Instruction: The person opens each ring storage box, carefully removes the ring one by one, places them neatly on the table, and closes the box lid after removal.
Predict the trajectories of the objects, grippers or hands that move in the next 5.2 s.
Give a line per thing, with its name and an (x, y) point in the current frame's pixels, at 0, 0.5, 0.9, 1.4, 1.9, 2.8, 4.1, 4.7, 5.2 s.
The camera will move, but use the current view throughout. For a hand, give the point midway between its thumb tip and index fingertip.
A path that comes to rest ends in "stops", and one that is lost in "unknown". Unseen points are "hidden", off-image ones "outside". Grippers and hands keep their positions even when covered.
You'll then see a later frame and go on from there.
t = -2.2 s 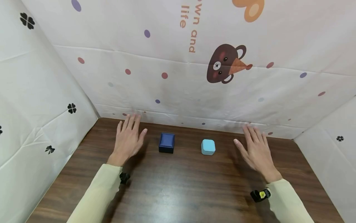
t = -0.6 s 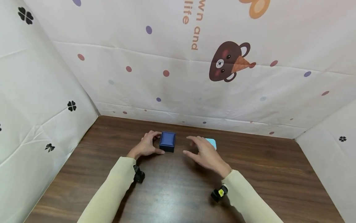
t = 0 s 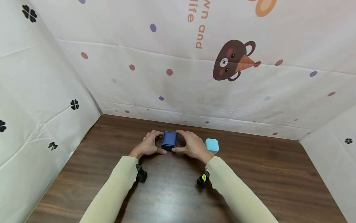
gold ring: hidden hidden (170, 142) (170, 142) (170, 142) (170, 142) (167, 164) stops
right hand: (175, 141) (174, 139) (176, 132) (176, 128) (179, 136) (171, 142) (169, 167) (167, 168) (175, 144)

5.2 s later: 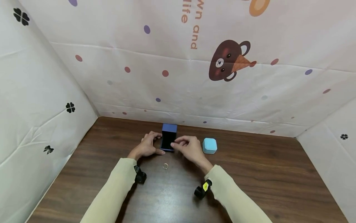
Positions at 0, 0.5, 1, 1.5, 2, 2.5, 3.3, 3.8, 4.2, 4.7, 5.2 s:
dark blue ring box: (169, 139) (170, 140) (173, 141) (175, 142) (174, 144) (173, 143) (172, 145) (175, 145) stops
left hand: (164, 145) (164, 146) (164, 146) (164, 147) (164, 148) (164, 147) (164, 147) (171, 139) (196, 141) (209, 148) (211, 149)
right hand: (172, 145) (176, 131) (175, 134) (174, 135) (175, 136) (175, 141) (179, 143) (207, 140) (223, 144) (216, 151) (214, 151)

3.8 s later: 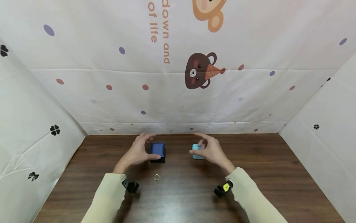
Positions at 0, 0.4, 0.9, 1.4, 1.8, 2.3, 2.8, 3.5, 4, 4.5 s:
left hand: (158, 147) (182, 146) (196, 152) (199, 152) (199, 151) (199, 149) (197, 144) (197, 145) (197, 155) (201, 155)
right hand: (193, 144) (208, 147) (203, 154) stops

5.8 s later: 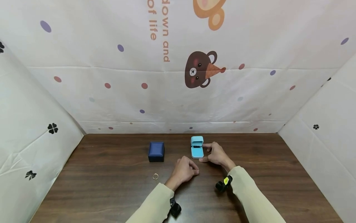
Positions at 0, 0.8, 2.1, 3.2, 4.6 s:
left hand: (200, 173) (204, 174) (204, 174) (195, 149) (197, 148)

